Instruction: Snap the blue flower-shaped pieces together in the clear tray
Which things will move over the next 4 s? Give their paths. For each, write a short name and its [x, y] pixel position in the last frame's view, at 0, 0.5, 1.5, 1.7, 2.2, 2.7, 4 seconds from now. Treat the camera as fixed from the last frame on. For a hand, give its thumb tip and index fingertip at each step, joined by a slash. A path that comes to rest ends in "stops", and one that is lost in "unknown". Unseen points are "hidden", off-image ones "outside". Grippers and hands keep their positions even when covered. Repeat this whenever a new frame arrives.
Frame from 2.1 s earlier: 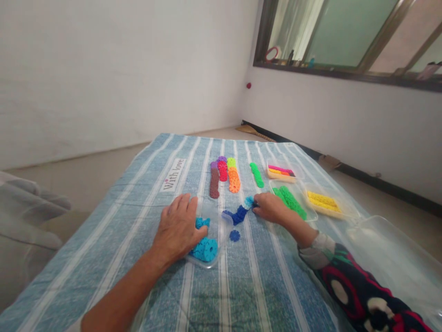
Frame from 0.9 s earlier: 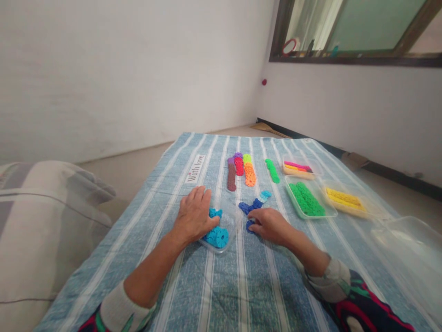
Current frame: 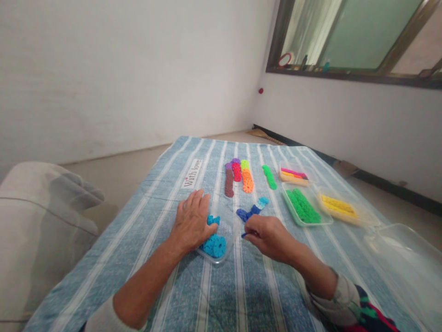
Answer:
dark blue flower-shaped piece: [245, 234] [247, 237] [256, 243] stops
light blue flower-shaped piece: [264, 200] [264, 200] [264, 201] [264, 201] [266, 201] [267, 201] [219, 223]
left hand: [211, 222]/[209, 198] [211, 224]/[218, 214] [212, 225]/[214, 222] [212, 224]/[214, 222] [213, 225]/[214, 223] [213, 225]/[215, 222] [214, 228]/[219, 212]

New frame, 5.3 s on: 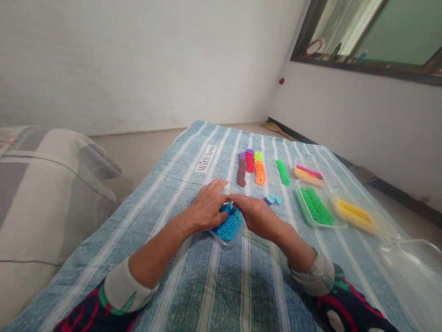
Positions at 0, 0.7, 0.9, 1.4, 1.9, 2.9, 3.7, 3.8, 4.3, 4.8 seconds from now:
light blue flower-shaped piece: [230, 207] [230, 212] [228, 212] [228, 215] [225, 218] hidden hidden hidden hidden hidden
left hand: [223, 215]/[232, 201] [204, 203]/[209, 201] [192, 202]/[195, 201] [194, 205]/[196, 204] [196, 207]/[198, 205] [231, 230]/[228, 226] [225, 229]/[224, 224] [225, 228]/[223, 223] [227, 228]/[227, 224] [228, 229]/[228, 222]
right hand: [237, 211]/[225, 203] [243, 210]/[236, 214] [243, 211]/[236, 216] [238, 212]/[237, 217] [236, 224]/[233, 224] [236, 220]/[229, 220] [229, 215]/[232, 217] stops

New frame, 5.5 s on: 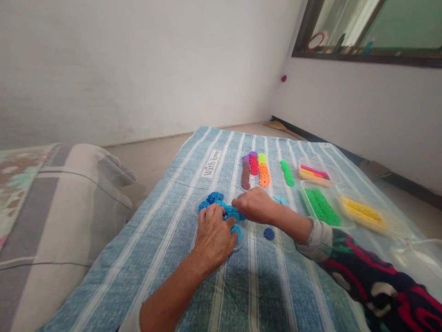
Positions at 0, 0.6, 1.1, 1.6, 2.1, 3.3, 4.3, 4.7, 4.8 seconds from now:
right hand: [241, 208]/[240, 210] [240, 214]/[241, 217] [244, 211]/[244, 213] [239, 211]/[240, 211] [239, 210]/[240, 211] [237, 220]/[240, 223] [238, 223]/[239, 224] [239, 219]/[240, 220] [243, 215]/[242, 217]

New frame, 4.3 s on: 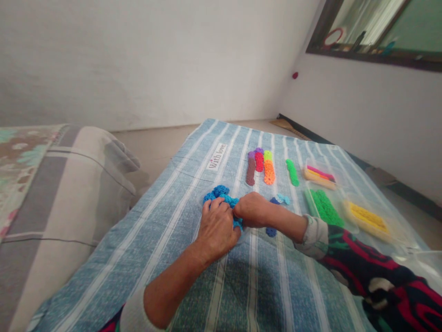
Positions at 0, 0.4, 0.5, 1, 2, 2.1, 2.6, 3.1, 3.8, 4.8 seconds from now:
right hand: [240, 216]/[241, 218] [242, 212]/[242, 214] [246, 209]/[244, 211] [246, 204]/[244, 207] [241, 213]/[238, 208] [241, 212]/[238, 208] [242, 209]/[240, 210] [249, 207]/[247, 209] [249, 207]/[249, 210] [240, 202]/[240, 200]

